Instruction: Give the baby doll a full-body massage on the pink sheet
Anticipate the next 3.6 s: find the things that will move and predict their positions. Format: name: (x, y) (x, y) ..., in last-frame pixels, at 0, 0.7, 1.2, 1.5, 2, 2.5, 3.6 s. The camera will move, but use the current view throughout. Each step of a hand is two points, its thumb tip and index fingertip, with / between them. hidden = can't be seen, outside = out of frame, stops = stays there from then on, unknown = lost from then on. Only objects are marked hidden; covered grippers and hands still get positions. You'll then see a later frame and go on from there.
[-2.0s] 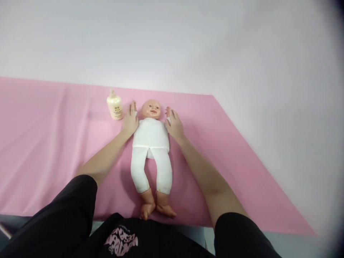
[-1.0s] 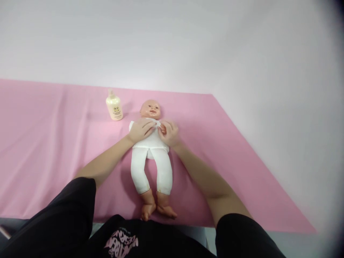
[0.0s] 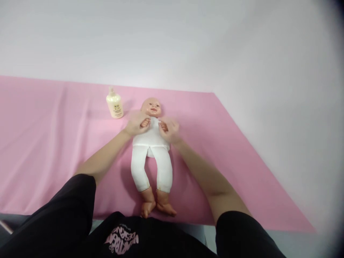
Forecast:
left hand: (150, 124)/(149, 120) (137, 115)/(136, 107) (146, 124)/(147, 119) (144, 123)/(146, 117) (136, 109)/(135, 102) (136, 125)/(136, 118) (111, 117)/(108, 116)
right hand: (160, 125)/(157, 119) (168, 117)/(169, 109) (165, 126)/(168, 116) (163, 125)/(162, 117) (168, 108)/(170, 102) (166, 128)/(167, 119) (188, 133)/(196, 125)

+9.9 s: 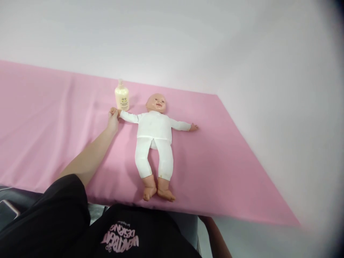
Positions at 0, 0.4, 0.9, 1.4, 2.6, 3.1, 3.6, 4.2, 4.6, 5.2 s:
left hand: (117, 109)/(115, 109) (117, 109)/(116, 108) (119, 107)/(118, 107) (132, 113)/(126, 106) (124, 108)/(120, 108) (142, 122)/(140, 114) (145, 129)/(150, 124) (125, 110)/(123, 107) unknown

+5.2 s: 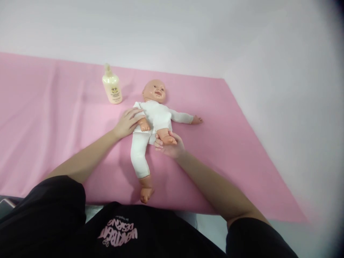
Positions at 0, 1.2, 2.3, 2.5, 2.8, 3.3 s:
left hand: (140, 123)/(145, 117) (143, 129)/(148, 124) (113, 101)/(110, 96) (133, 117)/(133, 107) (141, 127)/(146, 123) (107, 101)/(104, 97)
right hand: (167, 131)/(158, 138) (169, 132)/(157, 138) (183, 176)/(161, 175) unknown

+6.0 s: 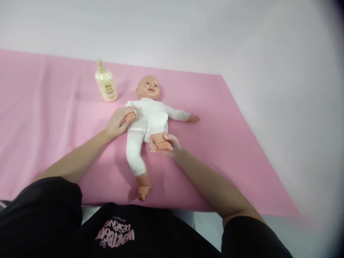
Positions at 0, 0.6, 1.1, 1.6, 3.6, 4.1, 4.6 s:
left hand: (132, 121)/(136, 111) (108, 101)/(105, 94) (97, 100)/(102, 97) (122, 110)/(123, 102) (114, 101)/(111, 94) (135, 125)/(139, 116) (106, 98)/(107, 95)
right hand: (163, 135)/(152, 142) (169, 160)/(150, 161) (176, 183)/(160, 177) (176, 144)/(161, 154) unknown

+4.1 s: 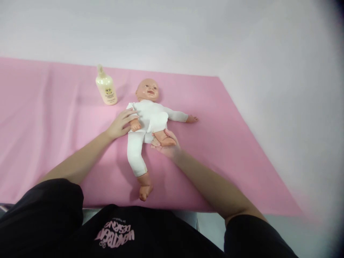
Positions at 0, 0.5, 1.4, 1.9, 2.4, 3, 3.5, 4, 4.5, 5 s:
left hand: (135, 126)/(139, 118) (106, 101)/(108, 98) (121, 110)/(116, 100) (135, 128)/(136, 115) (135, 128)/(137, 116) (135, 126)/(138, 115) (135, 124)/(139, 120) (135, 123)/(139, 119) unknown
right hand: (163, 126)/(153, 135) (173, 159)/(153, 167) (177, 140)/(161, 149) (166, 125)/(155, 135) (164, 126)/(154, 134) (162, 128)/(154, 133) (159, 130)/(151, 134) (154, 132)/(159, 141) (160, 162)/(145, 160) (167, 176)/(148, 170)

